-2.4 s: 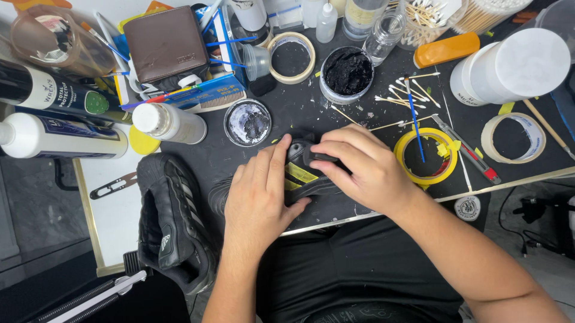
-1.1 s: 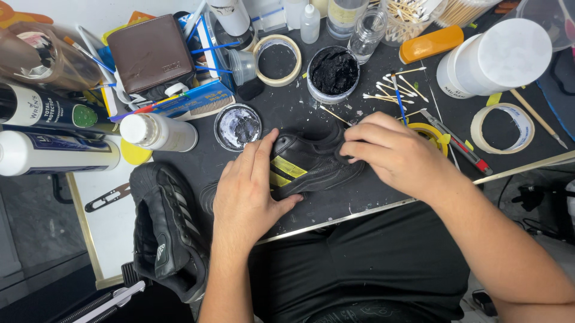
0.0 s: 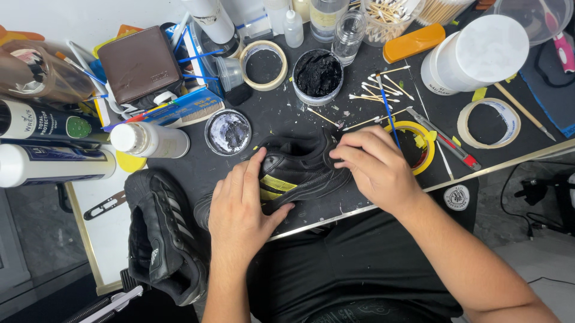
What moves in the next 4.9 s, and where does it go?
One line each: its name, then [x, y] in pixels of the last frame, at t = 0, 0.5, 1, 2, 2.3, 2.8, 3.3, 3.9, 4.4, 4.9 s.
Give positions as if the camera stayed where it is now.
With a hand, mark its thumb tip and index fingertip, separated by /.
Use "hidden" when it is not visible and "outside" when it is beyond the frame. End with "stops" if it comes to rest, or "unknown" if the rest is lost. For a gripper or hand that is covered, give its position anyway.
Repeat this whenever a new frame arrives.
black sneaker with yellow-taped stripes: [279, 178] [280, 180] [283, 216] [292, 215] [292, 212] [293, 208] [293, 212] [285, 216] [263, 165] [267, 202]
small black polish applicator: [336, 154] [341, 128] [328, 78] [357, 220] [351, 199] [351, 202] [368, 197] [370, 151] [372, 149] [355, 176]
left hand: [290, 211]/[260, 149] [291, 212]/[259, 155] [321, 255]/[300, 226] [326, 188]/[316, 172] [320, 176]/[309, 161] [321, 177]/[309, 163] [315, 172]/[310, 166] [284, 250]/[216, 248] [237, 205]/[150, 184] [348, 221]/[310, 172]
right hand: [340, 160]/[335, 150] [346, 129]/[345, 118] [331, 86]/[330, 71] [355, 226]/[367, 221] [350, 206]/[360, 202] [347, 207]/[357, 203] [370, 200]/[377, 192] [380, 152]/[370, 143] [383, 146]/[373, 139] [362, 180]/[359, 169]

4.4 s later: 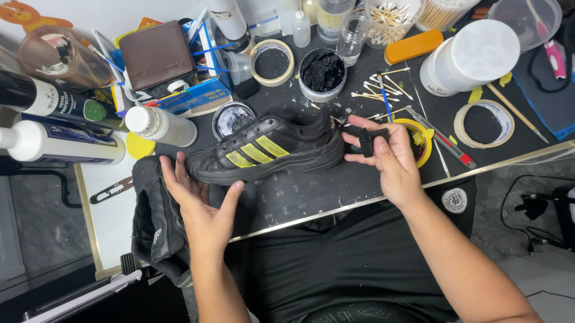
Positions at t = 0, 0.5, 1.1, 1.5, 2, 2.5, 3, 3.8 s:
black sneaker with yellow-taped stripes: [268, 149] [270, 183] [268, 171] [257, 176] [247, 168] stops
small black polish applicator: [371, 140] [354, 163] [356, 148] [355, 159] [315, 147] [302, 144] [294, 149] [291, 165]
left hand: [241, 186]/[162, 158] [346, 208]/[312, 155] [348, 204]/[323, 166] [320, 190]/[306, 171] [299, 220]/[268, 150] [303, 215]/[272, 151] [300, 215]/[262, 151] [301, 212]/[265, 144]
right hand: [381, 137]/[372, 131] [360, 166]/[358, 158] [366, 144]/[357, 142] [364, 158]/[356, 150] [322, 145]/[322, 136] [314, 137]/[304, 132] [306, 149]/[299, 142] [303, 175]/[289, 174]

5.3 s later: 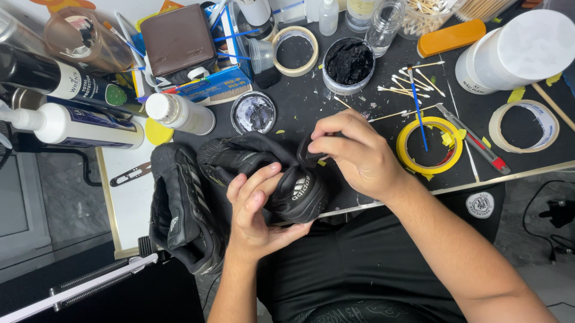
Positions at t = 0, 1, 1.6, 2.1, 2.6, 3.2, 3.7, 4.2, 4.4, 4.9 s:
black sneaker with yellow-taped stripes: [262, 170] [277, 174] [281, 175] [274, 176] stops
small black polish applicator: [309, 152] [370, 129] [364, 133] [369, 137] [376, 129] stops
left hand: [313, 213]/[258, 190] [337, 197]/[327, 182] [337, 185]/[333, 172] [326, 179]/[310, 167] [327, 181]/[315, 170] [329, 179]/[316, 170] [329, 179]/[314, 172] [330, 178]/[326, 165] [330, 180]/[332, 169] [334, 185]/[336, 170]
right hand: [324, 150]/[314, 146] [379, 136]/[382, 122] [368, 139]/[375, 126] [373, 149]/[374, 143] [354, 200]/[343, 181] [349, 213]/[347, 192] [350, 214]/[345, 197] [420, 118]/[426, 109] [411, 106]/[419, 96] [410, 107]/[409, 83]

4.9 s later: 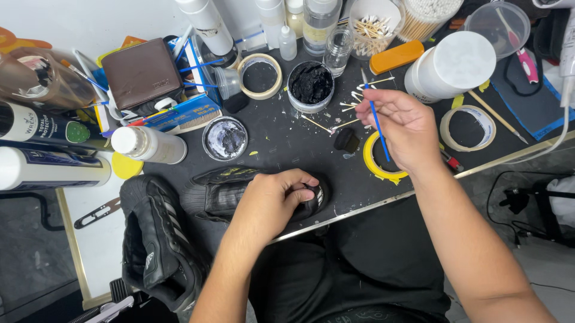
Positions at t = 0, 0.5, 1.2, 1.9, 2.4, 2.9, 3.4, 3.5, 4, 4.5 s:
thin blue paintbrush: [376, 118] [340, 83] [393, 125] [372, 103] [377, 100] [383, 166] [371, 169] [370, 168] [367, 157] [371, 160]
left hand: [313, 195]/[313, 181] [310, 192]/[312, 178] [307, 196]/[312, 181] [306, 195]/[297, 188] [305, 195]/[302, 188] [303, 194]/[301, 188] stops
right hand: [371, 117]/[367, 95] [329, 86]/[322, 78] [398, 129]/[383, 126] [359, 101]/[352, 97] [365, 98]/[359, 95] [381, 173]/[369, 173] [370, 172]/[359, 175] [369, 172]/[358, 175] [359, 167]/[349, 170] [357, 174]/[346, 178]

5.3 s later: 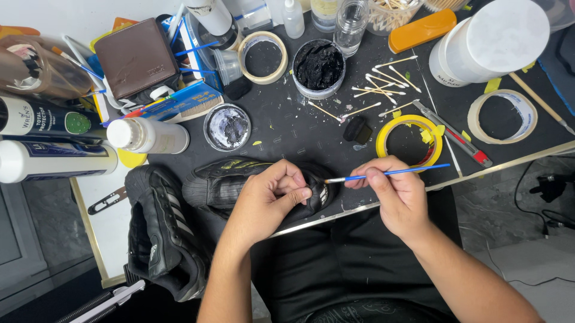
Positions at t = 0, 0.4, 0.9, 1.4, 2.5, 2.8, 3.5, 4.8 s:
thin blue paintbrush: [386, 173] [388, 183] [388, 189] [386, 189] [389, 181] [394, 179] [389, 198] [394, 190]
left hand: [308, 192]/[301, 188] [309, 193]/[301, 188] [308, 192]/[300, 186] [307, 191]/[299, 187] [308, 193]/[300, 187] [308, 196]/[312, 181] [310, 193]/[315, 176] [309, 193]/[314, 177]
right hand: [373, 173]/[362, 173] [372, 182]/[362, 180] [370, 188]/[362, 184] [369, 187]/[360, 184] [373, 180]/[364, 179] [386, 182]/[374, 176] [366, 202]/[362, 198] [367, 192]/[364, 190]

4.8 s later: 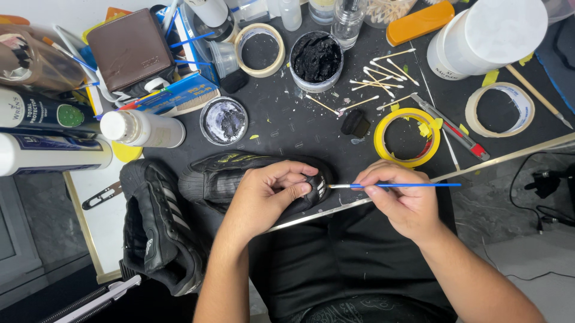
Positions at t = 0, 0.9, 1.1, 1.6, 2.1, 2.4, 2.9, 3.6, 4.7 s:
thin blue paintbrush: [394, 185] [389, 205] [389, 206] [388, 203] [395, 202] [394, 203] [398, 196] [391, 191] [386, 203]
right hand: [367, 187]/[364, 185] [362, 201]/[364, 197] [360, 205]/[361, 200] [361, 202]/[364, 199] [368, 196]/[370, 196] [367, 197]/[367, 197] [373, 191]/[373, 191] [370, 188]/[369, 184] [362, 200]/[361, 197]

